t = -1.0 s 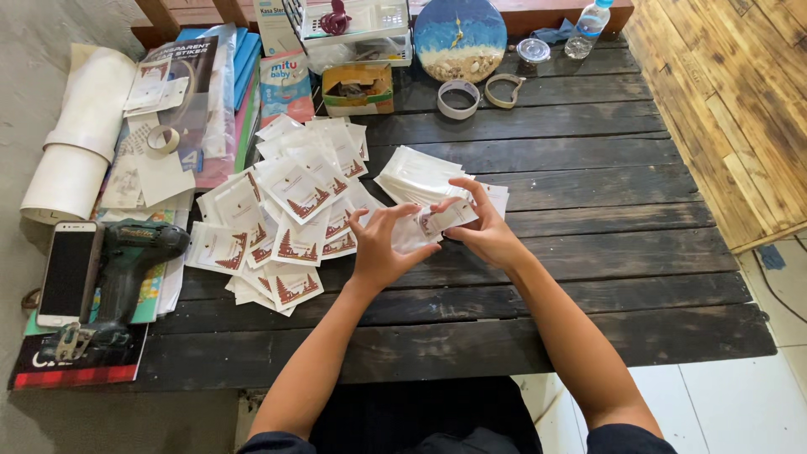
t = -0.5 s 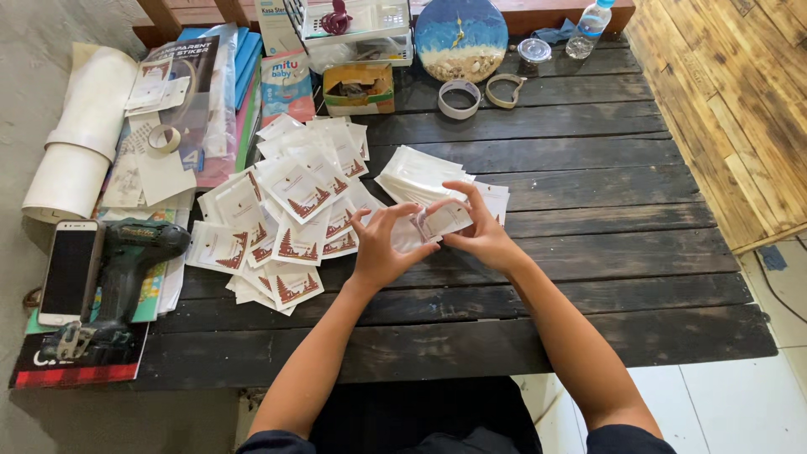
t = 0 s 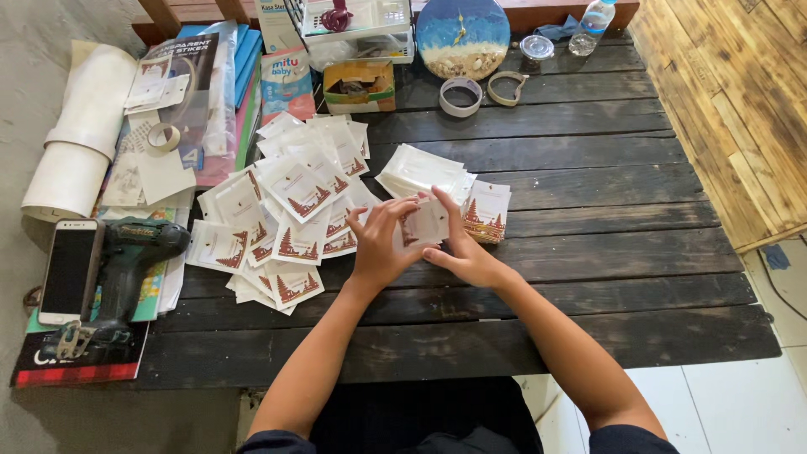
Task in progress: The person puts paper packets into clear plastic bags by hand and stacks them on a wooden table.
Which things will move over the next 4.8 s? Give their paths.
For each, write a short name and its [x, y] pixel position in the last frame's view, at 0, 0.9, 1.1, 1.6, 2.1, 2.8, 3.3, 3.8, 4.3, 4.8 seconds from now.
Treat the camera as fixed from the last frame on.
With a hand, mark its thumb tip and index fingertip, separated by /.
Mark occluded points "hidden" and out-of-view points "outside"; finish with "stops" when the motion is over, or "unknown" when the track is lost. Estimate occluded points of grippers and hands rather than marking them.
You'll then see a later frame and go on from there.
white paper packet with brown print: [424, 224] [423, 230] [423, 229] [429, 231] [427, 227] [440, 252] [442, 255] [438, 251] [434, 252] [444, 240]
clear plastic bag: [422, 224] [425, 230] [424, 229] [431, 231] [429, 225] [439, 242] [441, 245] [437, 242] [434, 242] [444, 230]
left hand: [434, 241]/[416, 205] [443, 252]/[432, 216] [443, 250]/[430, 213] [438, 249]/[440, 217] [437, 240]/[426, 215] [431, 230]/[429, 203] [422, 222]/[422, 207] [412, 217]/[416, 201] [408, 215]/[413, 201] [425, 232]/[408, 196]
right hand: [423, 251]/[434, 185] [434, 239]/[434, 202] [432, 235]/[434, 193] [437, 233]/[440, 203] [447, 214]/[442, 204] [429, 224]/[439, 213] [429, 220]/[439, 215] [445, 207]/[439, 214] [448, 208]/[438, 209] [464, 201]/[455, 205]

